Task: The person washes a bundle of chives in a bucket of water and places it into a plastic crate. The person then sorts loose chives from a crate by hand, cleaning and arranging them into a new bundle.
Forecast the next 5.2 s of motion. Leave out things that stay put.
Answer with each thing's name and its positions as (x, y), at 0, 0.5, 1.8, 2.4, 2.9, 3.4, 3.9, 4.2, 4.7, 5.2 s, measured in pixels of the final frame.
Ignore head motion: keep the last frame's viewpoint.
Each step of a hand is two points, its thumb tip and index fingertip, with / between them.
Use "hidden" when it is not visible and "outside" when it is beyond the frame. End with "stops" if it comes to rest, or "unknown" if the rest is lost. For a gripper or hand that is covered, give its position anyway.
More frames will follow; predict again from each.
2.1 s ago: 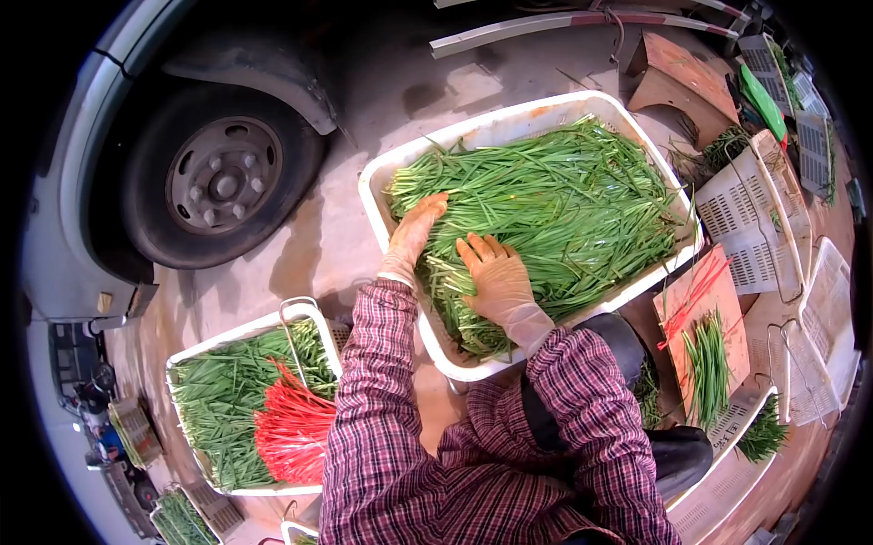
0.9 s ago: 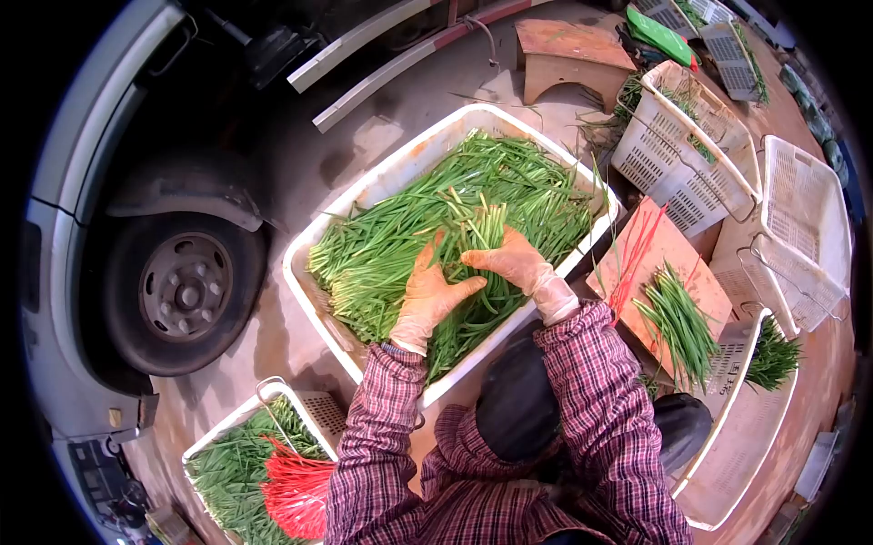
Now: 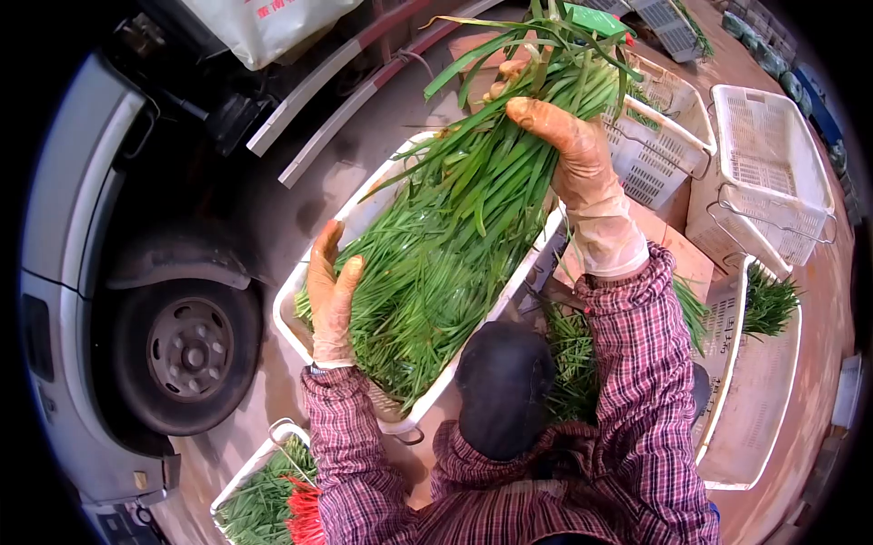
bunch of green chives: (516, 143) (680, 259) (605, 399) (600, 362) (629, 349) (684, 344) (672, 356) (661, 376) (627, 373) (611, 373)
left hand: (361, 260)/(334, 224) (677, 291)/(672, 239) (613, 393)/(610, 378) (599, 350)/(595, 331) (644, 328)/(641, 320) (646, 389)/(645, 355) (626, 408)/(626, 387) (629, 387)/(634, 360) (609, 398)/(606, 376) (608, 404)/(603, 385)
right hand: (517, 105)/(510, 75) (682, 237)/(672, 215) (616, 367)/(616, 360) (601, 353)/(615, 320) (610, 369)/(618, 343) (683, 353)/(678, 334) (677, 370)/(666, 348) (622, 396)/(601, 374) (615, 386)/(585, 373) (629, 364)/(609, 363)

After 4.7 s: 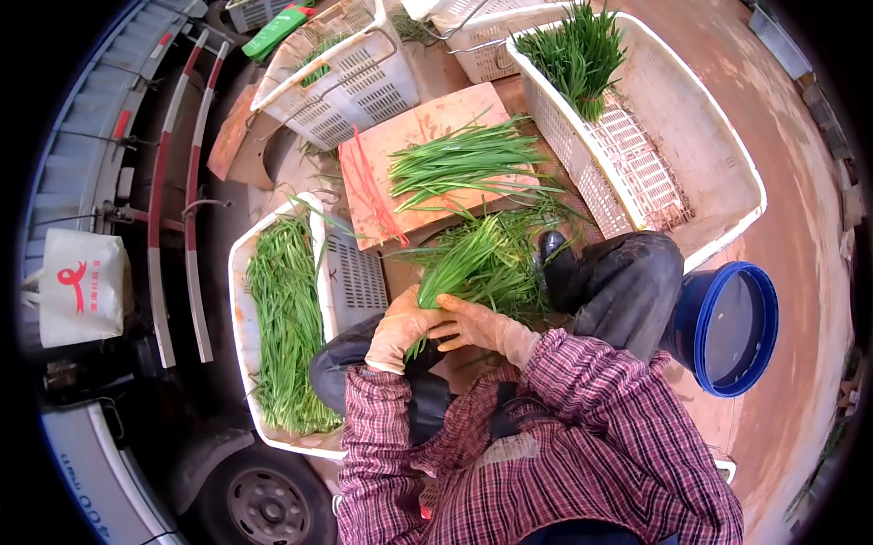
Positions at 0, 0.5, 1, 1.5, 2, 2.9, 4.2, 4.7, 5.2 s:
bunch of green chives: (454, 272) (463, 278) (444, 306) (448, 304) (442, 317) (432, 314) (399, 321) (416, 326) (430, 323)
left hand: (449, 313)/(441, 293) (459, 317)/(451, 301) (432, 349)/(434, 329) (436, 352)/(430, 331) (418, 377)/(414, 351) (414, 374)/(408, 347) (388, 377)/(385, 366) (399, 390)/(396, 355) (413, 385)/(410, 358)
right hand: (443, 299)/(427, 306) (483, 250)/(482, 260) (470, 272)/(483, 271) (482, 250)/(498, 261) (512, 246)/(522, 248) (469, 254)/(468, 254) (495, 262)/(500, 261) (437, 288)/(434, 262) (467, 260)/(470, 257)

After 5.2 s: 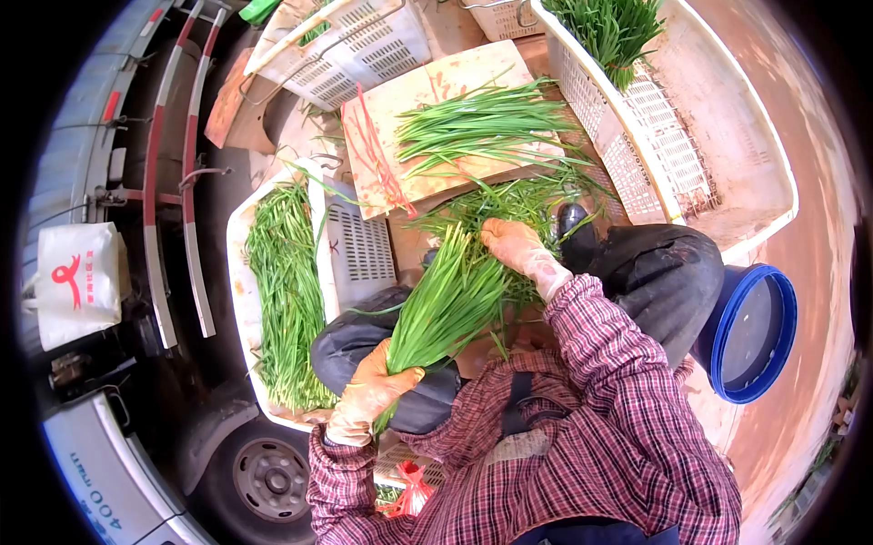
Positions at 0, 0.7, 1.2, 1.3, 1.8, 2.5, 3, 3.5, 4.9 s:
bunch of green chives: (441, 308) (420, 292) (448, 308) (447, 314) (451, 317) (387, 306) (424, 248) (482, 202) (444, 224)
left hand: (421, 376)/(418, 345) (403, 333)/(416, 350) (432, 384)/(434, 384) (427, 390)/(429, 389) (425, 390)/(425, 385) (380, 370)/(385, 367) (420, 343)/(391, 295) (453, 290)/(430, 256) (368, 189)/(365, 181)
right hand: (482, 235)/(485, 230) (435, 305)/(410, 319) (497, 218)/(470, 221) (493, 217)/(472, 220) (493, 220)/(494, 228) (465, 280)/(480, 281) (437, 272)/(403, 274) (475, 234)/(458, 220) (453, 270)/(448, 236)

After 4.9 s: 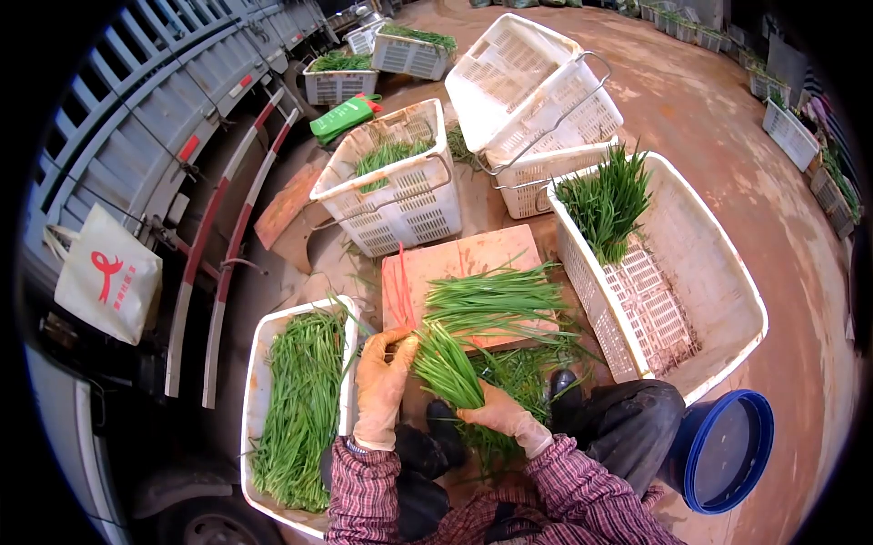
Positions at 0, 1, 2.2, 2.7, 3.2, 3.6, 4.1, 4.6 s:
bunch of green chives: (457, 377) (458, 375) (454, 385) (452, 391) (441, 389) (449, 397) (446, 399) (441, 407)
left hand: (413, 343)/(409, 335) (356, 345)/(349, 334) (384, 372)/(392, 370) (404, 379)/(408, 367) (430, 376)/(421, 362) (432, 382)/(428, 369) (424, 383)/(429, 374) (427, 390)/(424, 376)
right hand: (459, 413)/(458, 387) (460, 410)/(458, 383) (456, 419)/(447, 395) (455, 421)/(446, 403) (453, 425)/(466, 394) (454, 397)/(458, 383) (456, 397)/(461, 375) (443, 409)/(451, 387)

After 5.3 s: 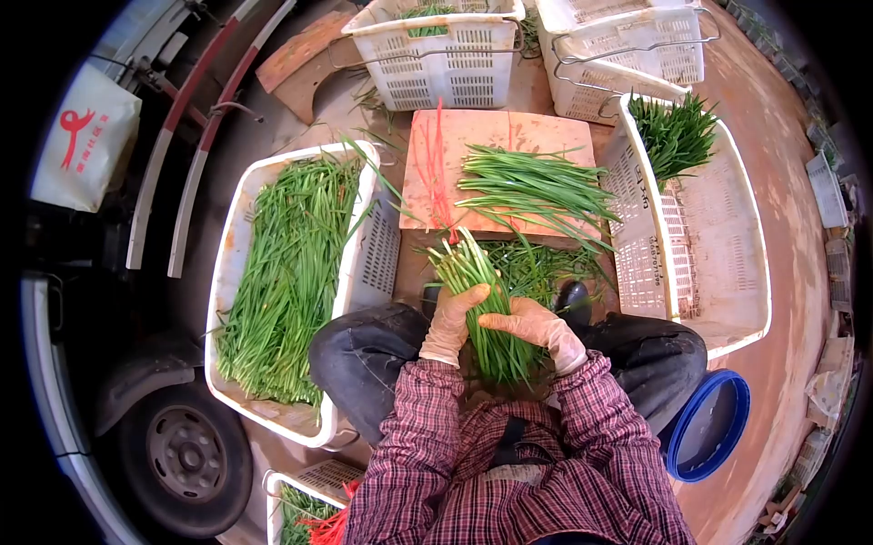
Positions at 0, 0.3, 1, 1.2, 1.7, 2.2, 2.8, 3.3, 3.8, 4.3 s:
bunch of green chives: (486, 307) (490, 316) (497, 319) (498, 317) (500, 321) (504, 326) (503, 321) (505, 320) stops
left hand: (485, 288)/(481, 258) (490, 295)/(489, 267) (501, 301)/(503, 285) (505, 295)/(504, 276) (504, 308)/(507, 282) (515, 312)/(515, 291) (515, 312)/(511, 287) (520, 321)/(521, 297) (521, 331)/(521, 300) (521, 333)/(520, 302)
right hand: (481, 323)/(483, 311) (503, 279)/(510, 248) (519, 256)/(521, 248) (499, 288)/(500, 279) (498, 299)/(496, 281) (498, 306)/(506, 302) (499, 302)/(506, 301) (518, 261)/(517, 271) (524, 265)/(529, 274) (510, 291)/(512, 286)

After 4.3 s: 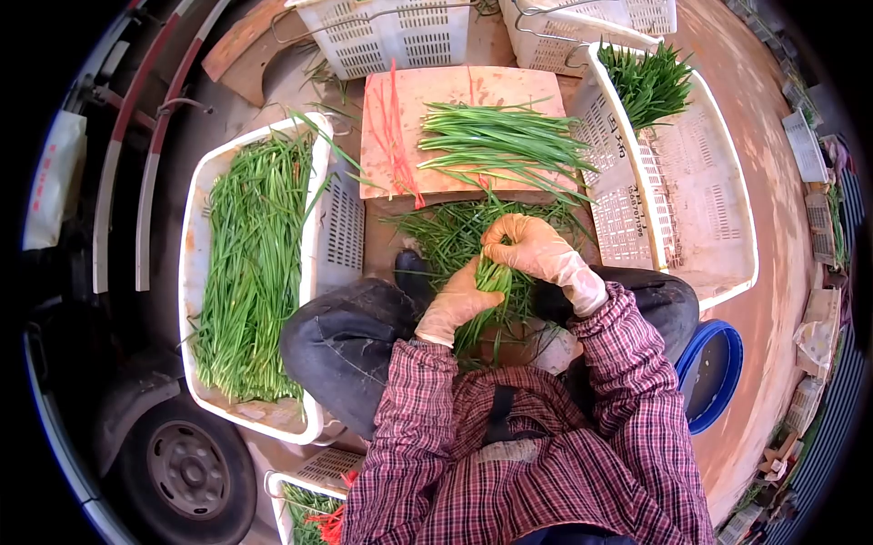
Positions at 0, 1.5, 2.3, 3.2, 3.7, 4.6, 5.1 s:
bunch of green chives: (491, 286) (490, 287) (491, 288) (474, 281) (481, 282) (469, 273) (457, 262)
left hand: (503, 297)/(498, 264) (504, 294)/(499, 258) (501, 294)/(496, 258) (478, 271)/(479, 252) (488, 273)/(493, 252) (459, 240)/(450, 210) (426, 228)/(418, 205)
right hand: (487, 253)/(489, 247) (492, 247)/(495, 237) (503, 240)/(509, 237) (547, 234)/(549, 241) (473, 230)/(465, 190) (495, 203)/(480, 190) (461, 311)/(476, 224)

